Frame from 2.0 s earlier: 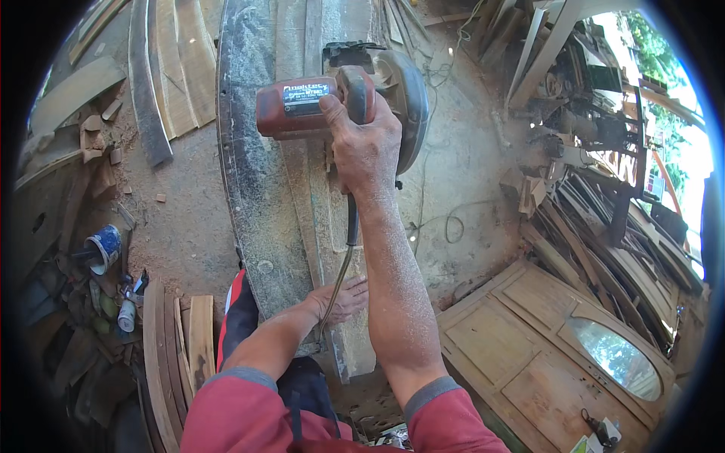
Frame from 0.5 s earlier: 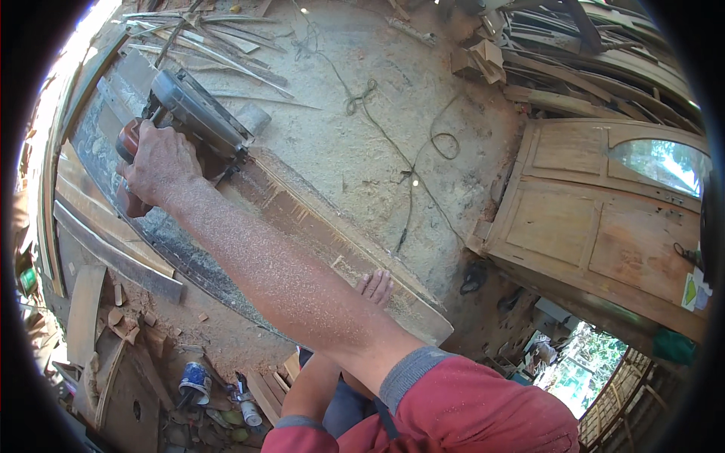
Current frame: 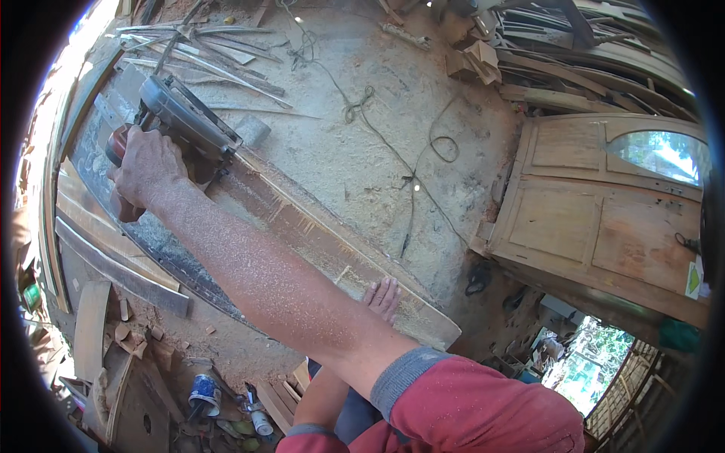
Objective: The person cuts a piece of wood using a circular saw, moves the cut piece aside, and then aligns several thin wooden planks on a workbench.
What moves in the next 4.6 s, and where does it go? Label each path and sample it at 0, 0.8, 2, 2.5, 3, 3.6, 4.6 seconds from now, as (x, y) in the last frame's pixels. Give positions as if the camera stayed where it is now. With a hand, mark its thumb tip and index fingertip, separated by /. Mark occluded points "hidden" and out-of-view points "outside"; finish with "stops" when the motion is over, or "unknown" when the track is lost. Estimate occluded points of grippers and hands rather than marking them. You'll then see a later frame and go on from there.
red circular saw: (176, 138) (143, 113) (514, 324) (467, 329) (449, 323) (451, 317) (451, 317)
thin wooden offcut strip: (331, 222) (331, 222) (331, 222) (331, 222) (331, 222) (331, 222) (418, 228)
left hand: (397, 316)/(399, 289) (391, 318)/(395, 292) (375, 306)/(372, 277) (364, 313)/(368, 284) (367, 317)/(369, 287) (370, 319)/(374, 290) (386, 315)/(387, 289)
right hand: (116, 179)/(139, 147) (95, 141)/(115, 118) (499, 299)/(493, 281) (451, 327)/(451, 317) (431, 320)/(433, 312) (422, 302)/(420, 292) (459, 293)/(465, 289)

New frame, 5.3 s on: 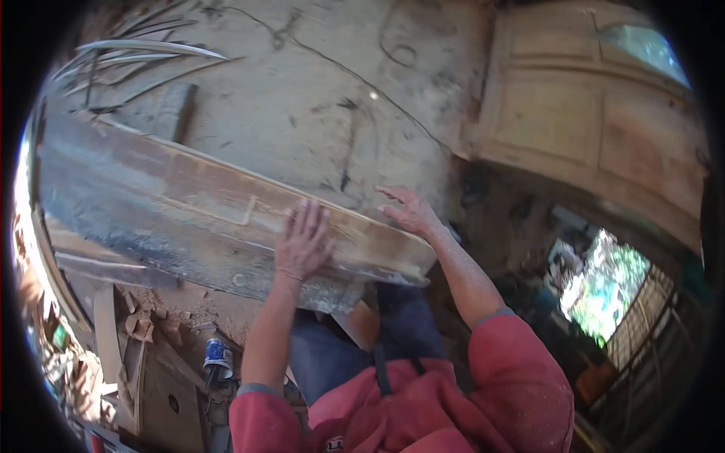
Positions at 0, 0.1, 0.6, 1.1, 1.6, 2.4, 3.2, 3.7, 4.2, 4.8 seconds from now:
red circular saw: (445, 235) (445, 235) (445, 235) (445, 235) (445, 235) (445, 235) (445, 235) (445, 239) (455, 241) (494, 261)
long brown wooden plank: (232, 202) (232, 202) (245, 210) (215, 202) (215, 193) (237, 197) (265, 227) (283, 210) stops
left hand: (332, 241)/(327, 208) (321, 241)/(315, 207) (315, 239)/(308, 207) (125, 187)/(126, 205) (123, 197)/(127, 195) (220, 203)/(165, 182) (198, 215)/(156, 190) (201, 226)/(156, 195) (225, 215)/(171, 183) (239, 206)/(180, 176)
right hand: (379, 209)/(379, 187) (410, 244)/(411, 225) (420, 257)/(422, 244) (426, 258)/(427, 242) (429, 257)/(430, 242) (428, 259)/(430, 244) (427, 240)/(422, 237) (421, 239)/(428, 230) (443, 244)/(447, 238) (508, 289)/(507, 276)

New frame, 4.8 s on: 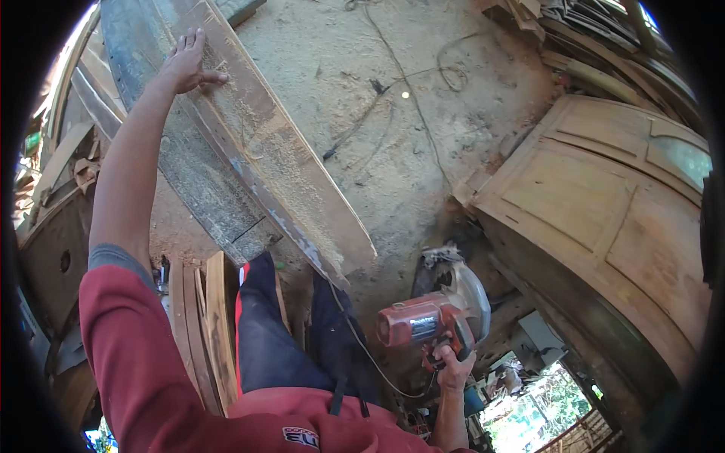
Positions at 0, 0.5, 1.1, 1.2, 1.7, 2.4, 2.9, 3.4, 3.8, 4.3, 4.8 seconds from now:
red circular saw: (442, 311) (378, 288) (347, 270) (347, 268) (333, 252) (301, 213) (280, 189) (267, 179) (252, 165) (237, 147) (236, 142)
left hand: (221, 83)/(201, 29) (229, 83)/(207, 28) (238, 83)/(205, 36) (240, 83)/(207, 34) stops
right hand: (441, 351)/(448, 336) (367, 347)/(396, 308) (344, 329)/(367, 290) (343, 327)/(367, 288) (329, 319)/(354, 274) (297, 289)/(327, 233) (275, 263)/(309, 207) (261, 251)/(299, 194) (247, 233)/(285, 176) (234, 211)/(271, 157) (232, 215)/(267, 162)

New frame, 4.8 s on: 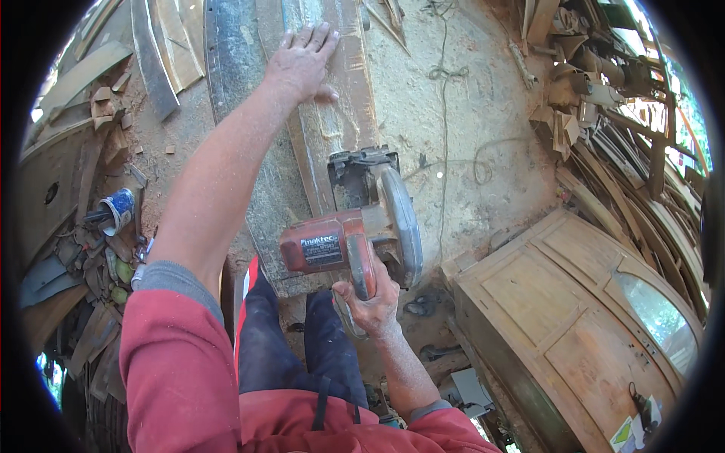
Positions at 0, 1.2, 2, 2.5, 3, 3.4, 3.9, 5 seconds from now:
red circular saw: (355, 226) (345, 169) (338, 126) (338, 121) (336, 98) (331, 77) (330, 56) (330, 14)
left hand: (334, 98)/(337, 33) (339, 72)/(344, 36) (330, 65)/(341, 41) (321, 9)/outside unknown
right hand: (334, 287)/(367, 247) (321, 221)/(356, 188) (311, 169)/(349, 140) (305, 168)/(345, 135) (304, 145)/(344, 111) (297, 113)/(338, 92) (296, 87)/(335, 68) (293, 35)/(329, 15)

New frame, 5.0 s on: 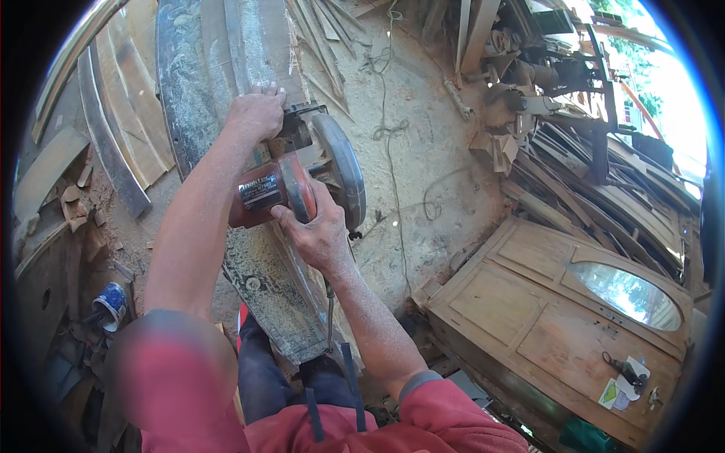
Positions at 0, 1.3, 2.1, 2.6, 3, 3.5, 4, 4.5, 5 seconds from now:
red circular saw: (300, 178) (292, 163) (277, 135) (272, 123) (269, 110) (263, 87) (260, 76) (257, 59) (256, 50)
left hand: (270, 111)/(279, 91) (344, 279)/(356, 262) (348, 281)/(355, 272) (336, 283)/(338, 279) (339, 287)/(344, 282) (346, 286)/(354, 276) stops
right hand: (278, 210)/(298, 173) (264, 185)/(289, 151) (257, 157)/(275, 137) (254, 134)/(269, 116) (249, 120)/(267, 104) (244, 92)/(264, 83) (239, 74)/(259, 67) (241, 52)/(251, 44) (236, 40)/(250, 37)

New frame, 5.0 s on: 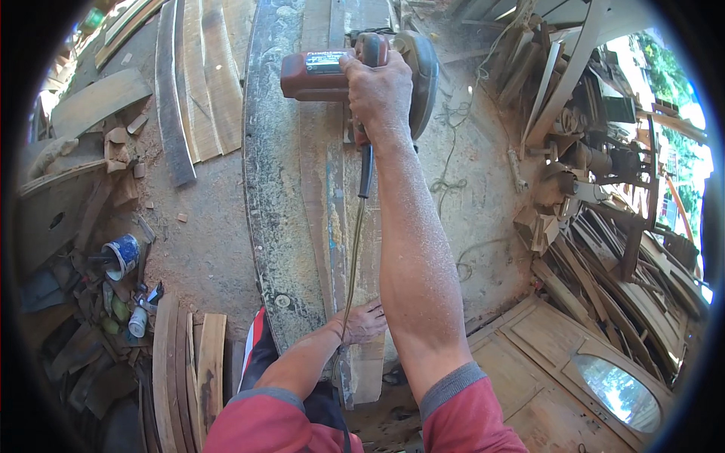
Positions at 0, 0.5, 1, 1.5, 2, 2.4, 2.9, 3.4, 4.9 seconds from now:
red circular saw: (366, 77) (377, 65) (383, 64) (378, 58) (381, 54) (376, 49) (377, 51) (371, 31) (463, 349)
left hand: (375, 329)/(386, 318) (368, 334)/(380, 319) (369, 334)/(382, 319) (368, 333)/(381, 319) (370, 333)/(382, 319) (371, 341)/(382, 331) (383, 337)/(394, 331) (378, 336)/(389, 326) (373, 330)/(384, 314)
right hand: (350, 59)/(363, 61) (341, 44)/(367, 45) (338, 35)/(365, 34) (335, 31)/(359, 27) (336, 22)/(361, 25) (352, 27)/(372, 35) (359, 35)/(383, 34) (361, 12)/(368, 15) (490, 346)/(488, 329)

